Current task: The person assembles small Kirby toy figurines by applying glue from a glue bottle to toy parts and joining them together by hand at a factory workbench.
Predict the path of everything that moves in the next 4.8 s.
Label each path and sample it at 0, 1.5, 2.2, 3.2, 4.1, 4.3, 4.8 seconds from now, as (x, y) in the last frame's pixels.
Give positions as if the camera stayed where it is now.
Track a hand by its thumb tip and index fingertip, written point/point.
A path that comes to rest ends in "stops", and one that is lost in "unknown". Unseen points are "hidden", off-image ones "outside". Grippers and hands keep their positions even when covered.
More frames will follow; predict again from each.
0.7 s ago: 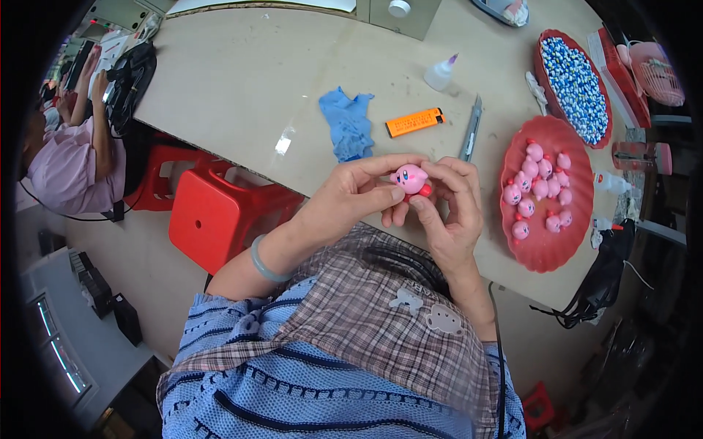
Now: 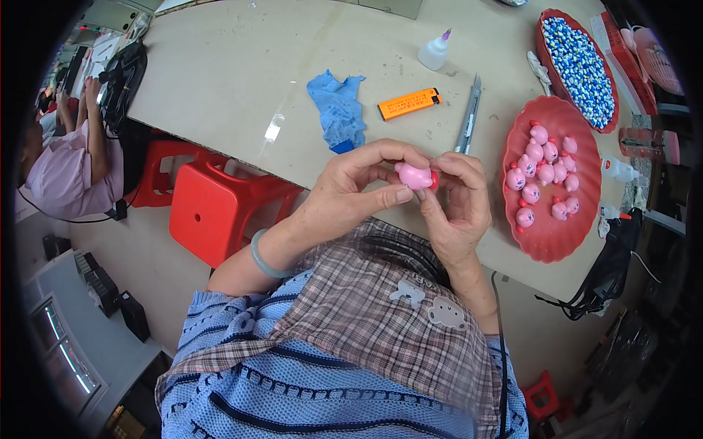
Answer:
left hand: (410, 195)/(423, 160) (414, 191)/(424, 157) (410, 189)/(420, 165) (418, 193)/(425, 159) (422, 198)/(436, 165) (422, 196)/(431, 165) (420, 188)/(423, 165)
right hand: (415, 185)/(436, 160) (424, 184)/(432, 163) (420, 186)/(430, 178) (424, 181)/(429, 171) (417, 181)/(421, 169) (412, 182)/(420, 167) (418, 177)/(421, 162)

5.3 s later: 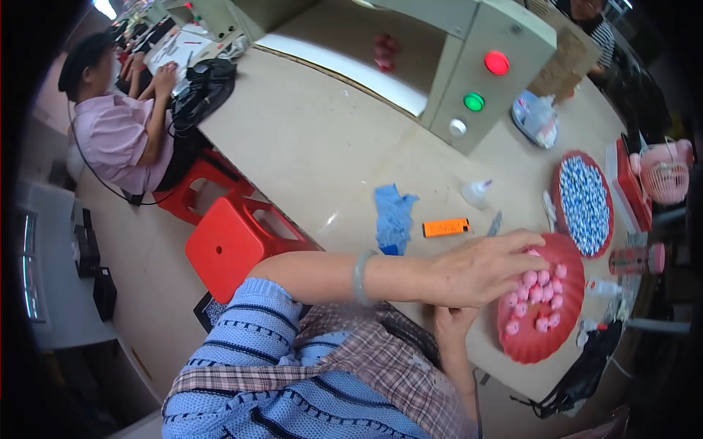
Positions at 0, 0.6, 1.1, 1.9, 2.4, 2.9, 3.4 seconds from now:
pink Kirby figurine: hidden hidden (404, 110) (437, 275) (438, 277) stops
pink Kirby figurine: hidden hidden (378, 128) (410, 274) stops
small red scraper piece: hidden (425, 281) (427, 280) (450, 280) hidden hidden hidden
left hand: (510, 281)/(539, 262) (399, 51)/(389, 40) (388, 100)/(415, 108) (434, 285)/(447, 264) (434, 293)/(445, 266) (435, 293)/(444, 266) (438, 297)/(448, 267)

